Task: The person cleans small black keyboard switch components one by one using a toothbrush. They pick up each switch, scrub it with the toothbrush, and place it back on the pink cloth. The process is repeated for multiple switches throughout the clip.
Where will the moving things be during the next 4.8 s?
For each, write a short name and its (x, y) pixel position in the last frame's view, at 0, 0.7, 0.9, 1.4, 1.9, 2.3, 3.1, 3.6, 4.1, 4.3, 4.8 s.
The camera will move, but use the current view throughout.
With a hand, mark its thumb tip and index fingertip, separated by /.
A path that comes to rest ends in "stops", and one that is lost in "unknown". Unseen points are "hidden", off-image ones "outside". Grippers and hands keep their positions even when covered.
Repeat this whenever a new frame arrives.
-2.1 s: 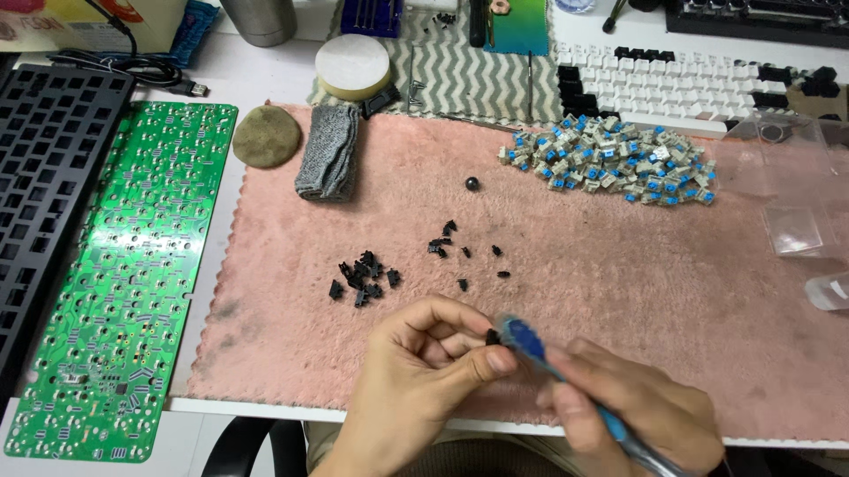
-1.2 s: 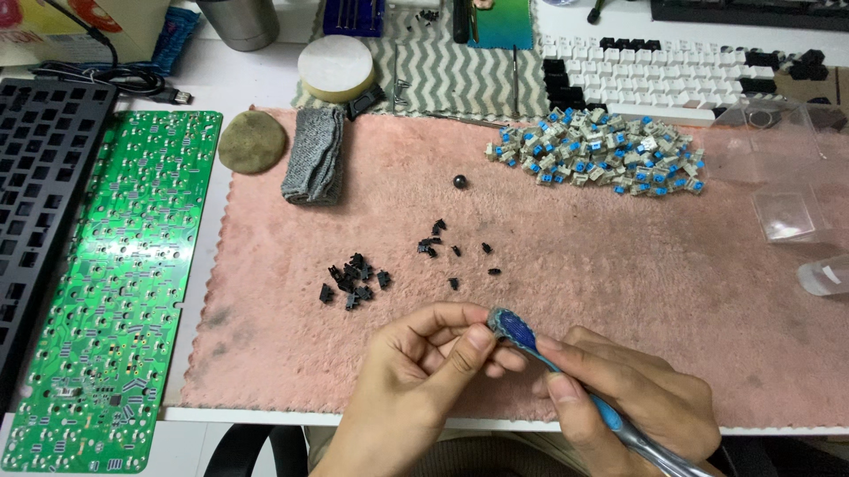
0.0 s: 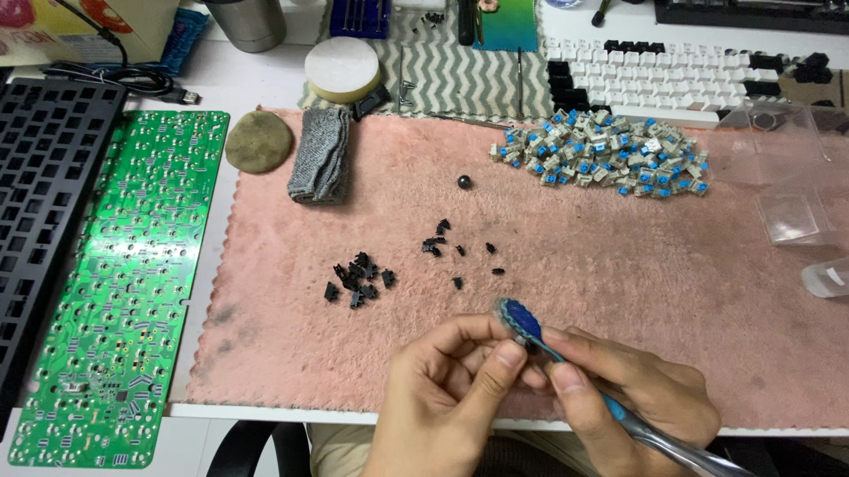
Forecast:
blue and grey toothbrush: (616, 409) (623, 410) (612, 398) (616, 389) (623, 409) (633, 405) (625, 395) (653, 307) (644, 305) (653, 302) (656, 308)
small black switch component: hidden (505, 329) (518, 338) (532, 336) (527, 342) (507, 325) (469, 291) (350, 256) hidden hidden hidden
left hand: (519, 356)/(524, 338) (506, 345)/(488, 344) (526, 357)/(506, 353) (515, 353)/(522, 340) (511, 351)/(516, 334) (517, 366)/(519, 320) (466, 309)/(477, 293) (343, 262)/(346, 248) (390, 254)/(386, 244) (419, 247)/(408, 230) (422, 255)/(434, 245)
right hand: (562, 366)/(558, 338) (565, 366)/(559, 335) (550, 353)/(543, 330) (562, 347)/(551, 315) (563, 366)/(558, 331) (570, 367)/(555, 337) (574, 352)/(562, 317) (614, 260)/(610, 234) (605, 261)/(600, 237) (609, 264)/(606, 239) (615, 268)/(605, 242)

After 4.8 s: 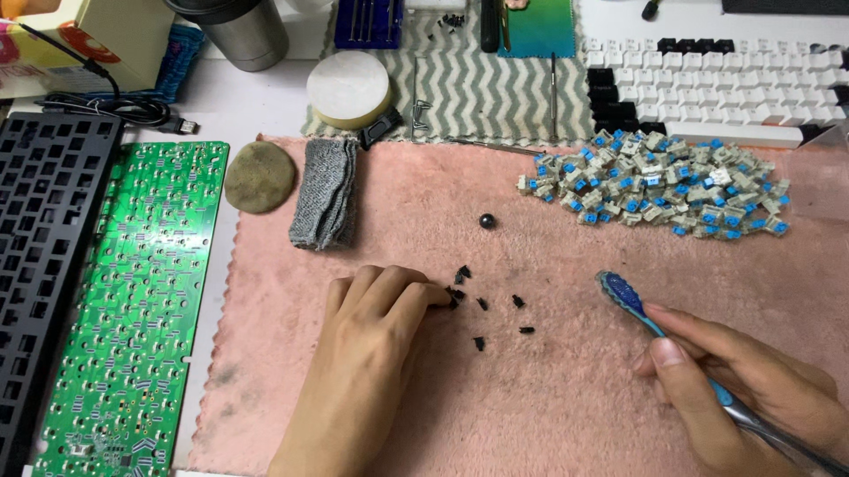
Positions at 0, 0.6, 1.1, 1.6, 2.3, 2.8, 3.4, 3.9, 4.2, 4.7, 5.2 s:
blue and grey toothbrush: (720, 394) (737, 409) outside outside outside outside outside outside outside outside outside
small black switch component: (444, 301) hidden hidden hidden (537, 382) (580, 412) (585, 420) (553, 391) (537, 376) (539, 376) (544, 382)
left hand: (435, 323)/(450, 305) (510, 371)/(493, 338) (546, 403)/(534, 366) (538, 392)/(516, 347) (539, 405)/(532, 353) (579, 440)/(554, 384) (592, 443)/(600, 434) (549, 400)/(541, 407) (540, 395)/(537, 406) (540, 394)/(537, 408) (552, 402)/(544, 404)
right hand: (667, 336)/(656, 302) (679, 347)/(674, 313) (621, 439)/(616, 412) (635, 432)/(605, 418) (640, 443)/(632, 425) (618, 441)/(605, 389) (613, 434)/(610, 418) (628, 426)/(627, 404) (645, 417)/(633, 400) (642, 415)/(628, 400) (624, 417)/(608, 392)

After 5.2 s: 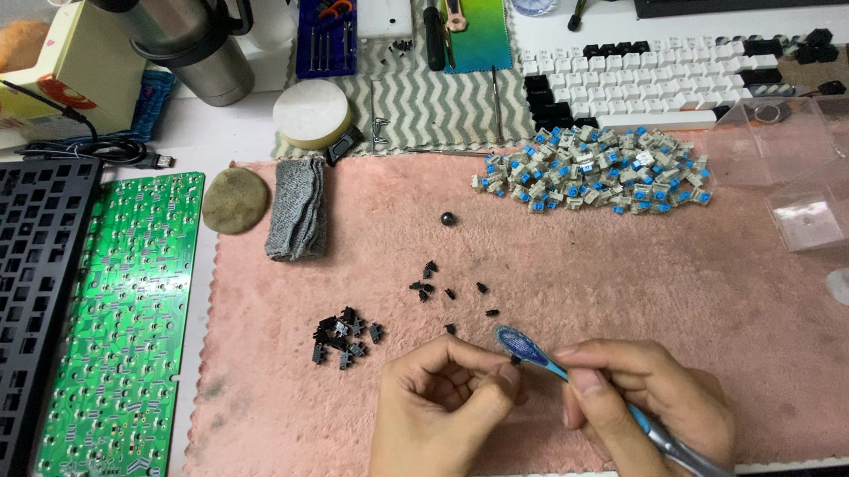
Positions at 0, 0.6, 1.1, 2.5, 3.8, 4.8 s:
blue and grey toothbrush: (639, 419) (664, 423) (648, 429) (684, 457) (654, 437) (669, 332)
small black switch component: (515, 360) hidden hidden (517, 371) hidden (365, 262)
left hand: (519, 373)/(512, 376) (529, 372)/(523, 366) (526, 377)/(518, 370) (519, 392)/(512, 368) (530, 407)/(510, 380) (358, 270)/(369, 254)
right hand: (576, 373)/(562, 353) (609, 378)/(589, 353) (594, 386)/(564, 362) (632, 398)/(603, 365) (597, 405)/(558, 377) (625, 296)/(599, 273)

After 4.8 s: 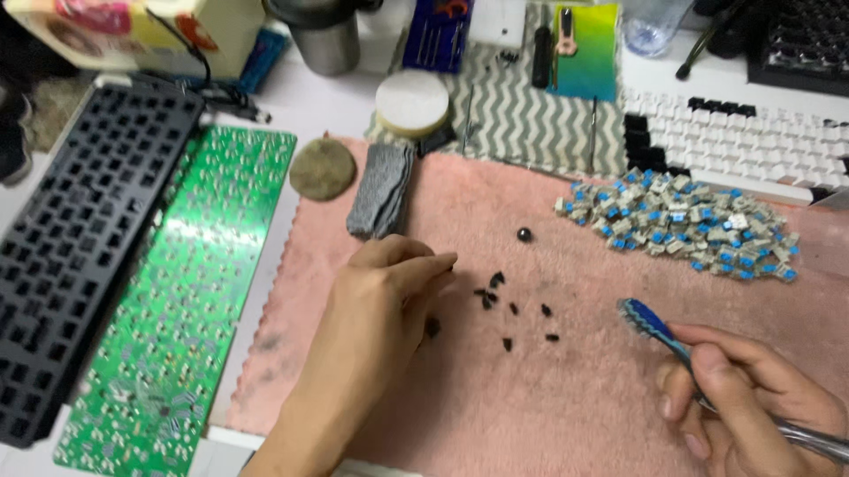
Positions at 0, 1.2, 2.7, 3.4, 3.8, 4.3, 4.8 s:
blue and grey toothbrush: (743, 408) outside outside outside outside outside outside
small black switch component: (480, 291) (540, 357) hidden hidden hidden (529, 355) hidden
left hand: (445, 274)/(456, 260) (542, 374)/(547, 363) (540, 385)/(543, 357) (539, 395)/(540, 368) (558, 407)/(562, 404) (541, 393)/(532, 372) (568, 448)/(560, 416)
right hand: (700, 360)/(673, 330) (677, 429)/(666, 347) (598, 459)/(573, 403) (607, 466)/(591, 416) (614, 465)/(596, 415) (651, 461)/(638, 408) outside/(614, 460)

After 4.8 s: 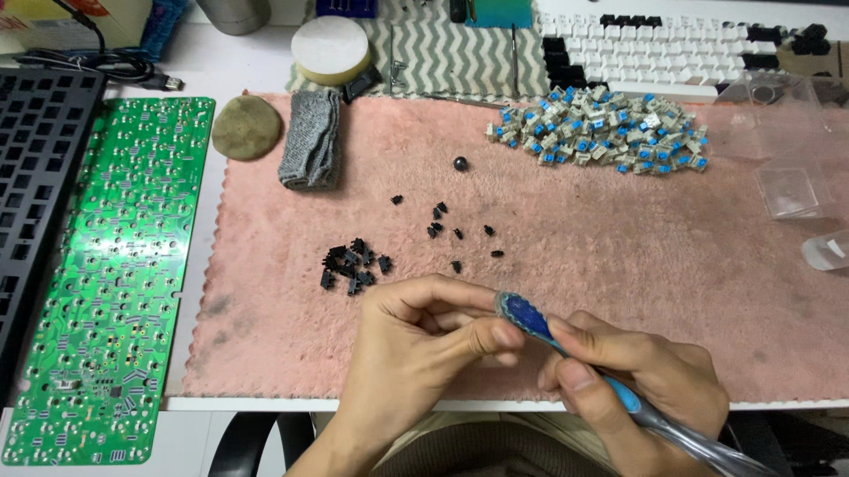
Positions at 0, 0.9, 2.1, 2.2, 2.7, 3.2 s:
blue and grey toothbrush: (626, 399) (709, 322) (577, 194) (583, 196) (586, 213) (620, 197)
left hand: (514, 332)/(507, 309) (509, 288)/(492, 269) (477, 212)/(436, 172) (471, 221)/(429, 173) (470, 221)/(429, 166) (453, 193)/(451, 185)
right hand: (567, 372)/(554, 332) (637, 317)/(598, 289) (527, 218)/(492, 184) (532, 227)/(496, 192) (529, 234)/(493, 216) (562, 211)/(538, 184)

